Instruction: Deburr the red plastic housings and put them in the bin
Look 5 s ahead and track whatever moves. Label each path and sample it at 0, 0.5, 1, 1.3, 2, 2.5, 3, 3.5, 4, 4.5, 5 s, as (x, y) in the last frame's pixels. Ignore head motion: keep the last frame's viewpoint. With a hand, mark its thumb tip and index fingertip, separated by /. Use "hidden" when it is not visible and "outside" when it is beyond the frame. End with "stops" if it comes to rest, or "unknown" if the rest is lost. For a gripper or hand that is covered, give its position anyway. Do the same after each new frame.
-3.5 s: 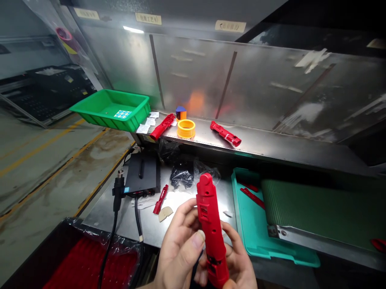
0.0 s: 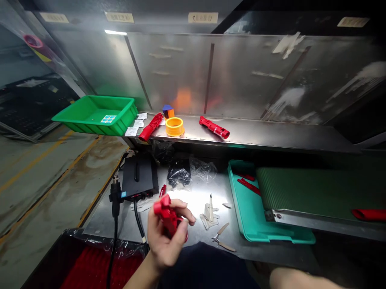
red plastic housing: (170, 218) (170, 221) (173, 231) (176, 233) (188, 240) (189, 239) (193, 243) (206, 252) (202, 269) outside (148, 245)
left hand: (182, 219)/(170, 199) (169, 199)/(175, 200) (166, 201)/(185, 204) (168, 201)/(187, 204) (193, 219)/(207, 216) (194, 217)/(207, 215) (197, 222)/(211, 222) (210, 226)/(218, 220) (187, 230)/(205, 232) (164, 244)/(195, 240) (135, 210)/(157, 208)

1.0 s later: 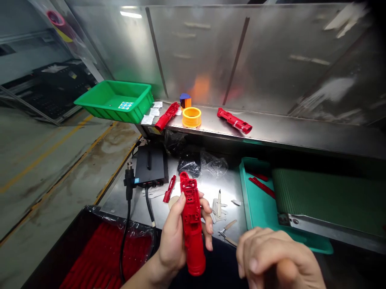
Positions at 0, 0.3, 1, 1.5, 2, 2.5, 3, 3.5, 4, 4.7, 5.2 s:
red plastic housing: (192, 224) (197, 227) (211, 237) (210, 235) (215, 240) (228, 251) (219, 265) (205, 288) (166, 234) (193, 242) (241, 222)
left hand: (185, 193)/(204, 198) (188, 194)/(208, 198) (215, 216)/(229, 214) (216, 213)/(227, 213) (219, 219)/(233, 220) (234, 226)/(239, 219) (204, 223)/(223, 229) (185, 237)/(217, 237) (153, 198)/(175, 199) (158, 203)/(189, 197) (187, 207)/(184, 242)
right hand: (280, 271)/(248, 274) (248, 237)/(245, 234) (240, 219)/(236, 217) (240, 217)/(234, 218) (238, 224)/(237, 224) (263, 216)/(253, 215) (230, 242)/(232, 244) (222, 237)/(226, 237) (211, 255)/(209, 229) outside/(217, 233) (294, 281)/(250, 219)

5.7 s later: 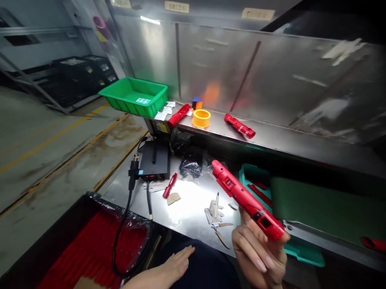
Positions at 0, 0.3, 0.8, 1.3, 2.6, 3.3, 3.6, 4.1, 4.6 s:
red plastic housing: (247, 201) (192, 220) (126, 230) (140, 220) (168, 210) (167, 232) (167, 236) (190, 224) (219, 232)
left hand: (190, 263)/(192, 250) (164, 222)/(180, 224) (131, 213)/(141, 212) (149, 201)/(156, 203) (91, 210)/(139, 184) (76, 246)/(129, 208) (75, 252)/(128, 210) (107, 217)/(147, 191) (219, 249)/(227, 221)
right hand: (285, 235)/(256, 205) (202, 262)/(210, 208) (164, 251)/(161, 237) (189, 245)/(185, 227) (215, 220)/(216, 194) (230, 240)/(233, 200) (232, 239)/(233, 202) (241, 238)/(250, 207) (209, 236)/(223, 195)

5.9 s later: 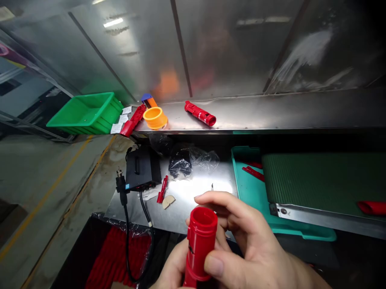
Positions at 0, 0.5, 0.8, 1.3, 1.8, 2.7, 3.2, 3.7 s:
red plastic housing: (200, 250) (222, 231) (224, 227) (229, 208) (225, 245) (96, 288) (77, 286) (79, 285)
right hand: (199, 278)/(197, 202) (210, 260)/(210, 193) (216, 256)/(207, 192) (259, 208)/(249, 189) (246, 282)/(238, 224) (145, 265)/outside (128, 267)/outside outside

